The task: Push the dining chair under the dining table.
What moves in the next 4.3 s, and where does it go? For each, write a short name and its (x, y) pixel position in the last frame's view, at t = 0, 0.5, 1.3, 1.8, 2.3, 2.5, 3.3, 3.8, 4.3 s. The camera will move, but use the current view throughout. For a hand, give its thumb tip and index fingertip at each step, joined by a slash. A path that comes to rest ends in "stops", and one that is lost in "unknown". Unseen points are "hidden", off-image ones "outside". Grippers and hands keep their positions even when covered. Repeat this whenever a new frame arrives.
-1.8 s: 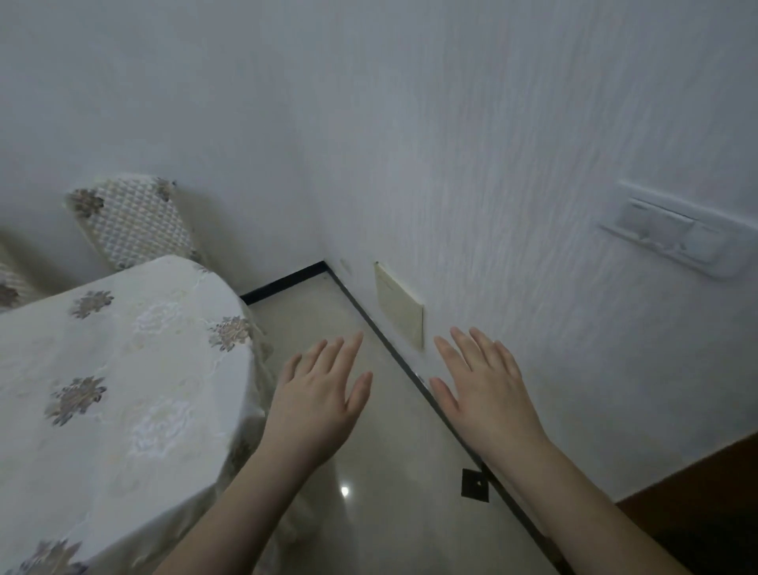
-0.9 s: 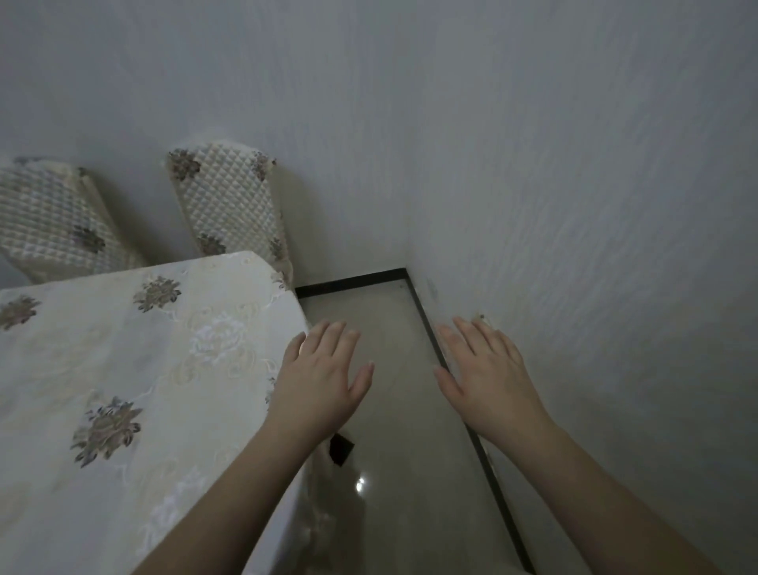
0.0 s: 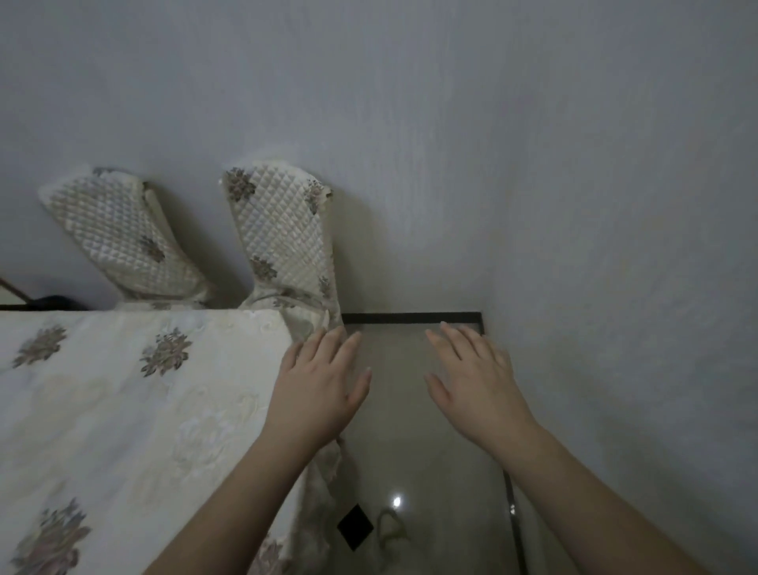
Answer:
dining chair with quilted cream cover: (288, 255) (288, 255) (288, 255) (288, 255) (288, 255) (288, 255) (293, 243) (272, 251) (241, 264)
left hand: (365, 370)/(350, 341) (325, 265)/(313, 252) (322, 189)/(309, 181) (283, 175)/(272, 166) (270, 169)/(263, 159) (274, 172)/(265, 162) (278, 162)/(271, 166) (252, 169)/(244, 176) (214, 180)/(205, 190)
right hand: (431, 374)/(435, 340) (376, 259)/(382, 241) (357, 182)/(353, 161) (309, 160)/(306, 141) (290, 170)/(290, 152) (289, 174)/(291, 156) (291, 187)/(289, 166) (269, 188)/(260, 166) (238, 197)/(223, 177)

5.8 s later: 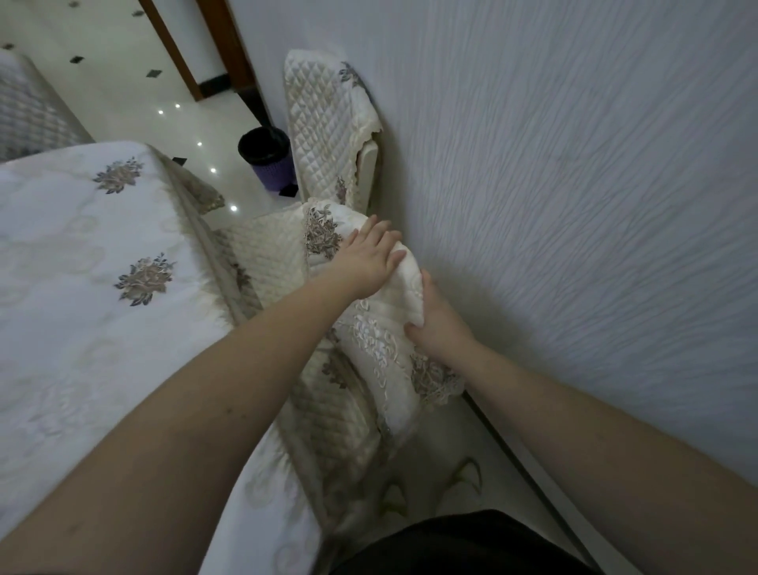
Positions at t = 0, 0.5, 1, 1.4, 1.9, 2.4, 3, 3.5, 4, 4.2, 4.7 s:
dining chair with quilted cream cover: (373, 344) (383, 334) (394, 337) (376, 325) (353, 323) (354, 323) (360, 313) (366, 312) (366, 312) (366, 312) hidden
left hand: (399, 249)/(396, 235) (374, 317)/(372, 276) (376, 346)/(371, 301) (378, 361)/(370, 317) (387, 408)/(370, 363) (380, 448)/(354, 402) (383, 466)/(353, 421) outside outside outside outside
right hand: (402, 322)/(412, 264) (408, 336)/(434, 298) (415, 349)/(436, 326) (419, 349)/(437, 300) (422, 367)/(448, 303) (422, 371)/(443, 311) (428, 385)/(449, 319) (399, 530)/(370, 473) outside outside outside

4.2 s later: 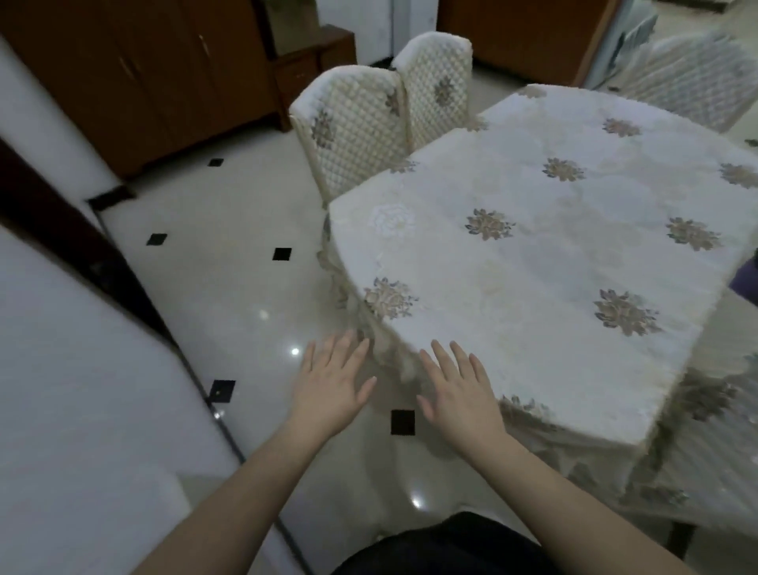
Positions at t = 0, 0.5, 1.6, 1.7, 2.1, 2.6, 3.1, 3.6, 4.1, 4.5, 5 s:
left hand: (371, 380)/(358, 351) (289, 302)/(273, 281) (140, 158)/(137, 153) (136, 134)/(136, 133) (127, 58)/(127, 58) (115, 19)/(112, 11) outside outside outside outside outside
right hand: (422, 406)/(429, 359) (344, 309)/(342, 280) (174, 162)/(190, 164) (175, 141)/(193, 144) (153, 43)/(173, 59) (134, 22)/(144, 17) (235, 7)/(250, 15) outside/(325, 3) outside outside outside

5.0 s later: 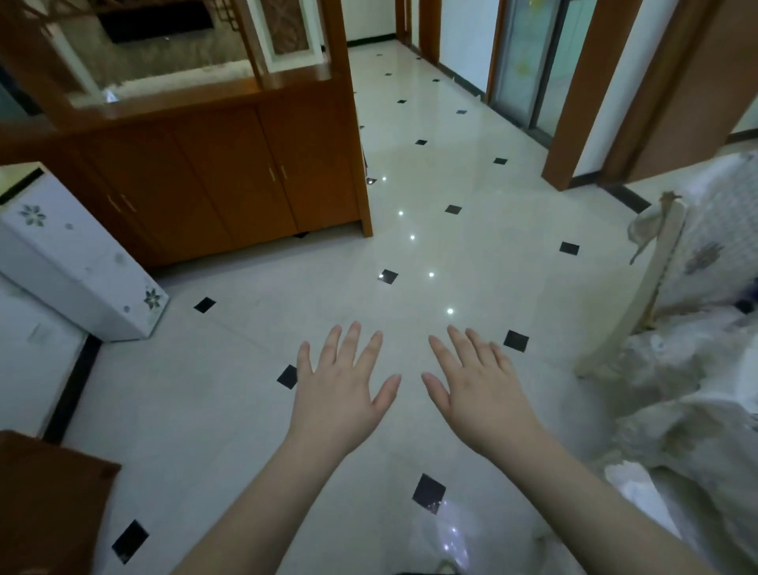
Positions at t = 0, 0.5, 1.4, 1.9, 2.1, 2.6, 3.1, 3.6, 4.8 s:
left hand: (395, 374)/(377, 334) (401, 225)/(396, 203) (544, 112)/(546, 107) (586, 79)/(590, 76) (608, 69)/(614, 62) (704, 62)/(713, 58) outside outside outside
right hand: (429, 374)/(441, 352) (426, 230)/(438, 216) (563, 123)/(576, 119) (603, 95)/(617, 96) (624, 79)/(641, 75) (715, 63)/(737, 58) outside outside outside

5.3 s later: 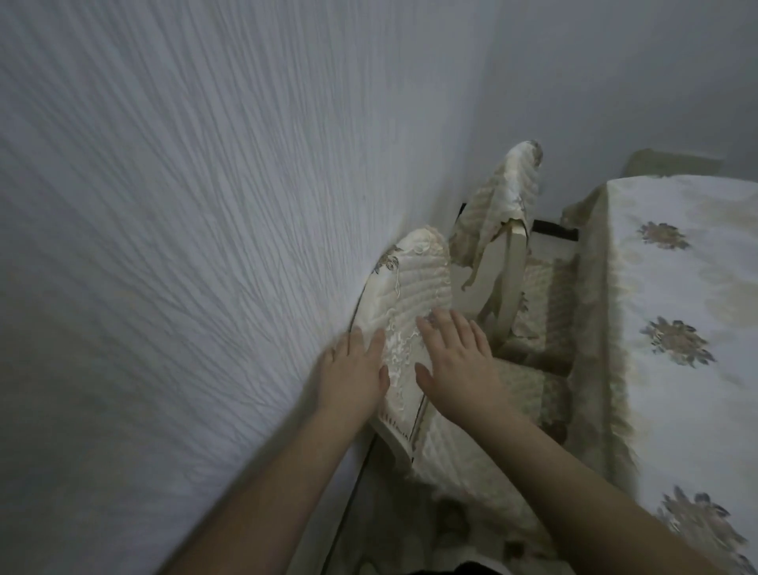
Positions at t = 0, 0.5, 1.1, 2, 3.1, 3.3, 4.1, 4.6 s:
dining chair with quilted cream cover: (405, 344) (402, 361) (405, 358) (430, 374) (486, 378) (488, 377) (489, 331) (493, 321)
left hand: (387, 361)/(378, 322) (381, 367)/(379, 332) (378, 344)/(354, 308) (425, 366)/(395, 320) (509, 383)/(472, 330) (510, 385)/(472, 331) (506, 328)/(480, 302) (503, 326)/(481, 304)
right hand: (416, 362)/(423, 315) (390, 292)/(381, 259) (395, 274)/(380, 266) (426, 286)/(408, 284) (499, 294)/(479, 293) (501, 297)/(479, 290) (472, 392)/(507, 360) (474, 393)/(507, 358)

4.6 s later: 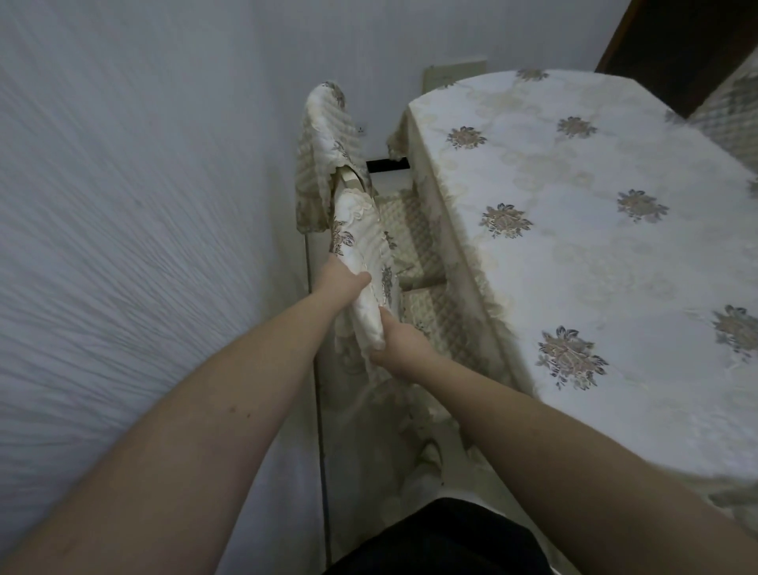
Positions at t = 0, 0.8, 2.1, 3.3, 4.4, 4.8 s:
dining chair with quilted cream cover: (338, 157) (338, 157) (350, 147) (347, 137) (353, 152) (353, 152)
dining chair with quilted cream cover: (370, 270) (384, 300) (371, 273) (372, 274) (376, 273) (386, 273)
left hand: (368, 274)/(342, 262) (341, 202)/(331, 214) (377, 172)/(372, 177) (367, 172)/(362, 183) (367, 231)/(350, 217) (363, 248)/(352, 219)
right hand: (369, 348)/(384, 301) (363, 239)/(378, 228) (333, 217)/(368, 193) (334, 217)/(367, 191) (349, 330)/(373, 279) (362, 334)/(375, 280)

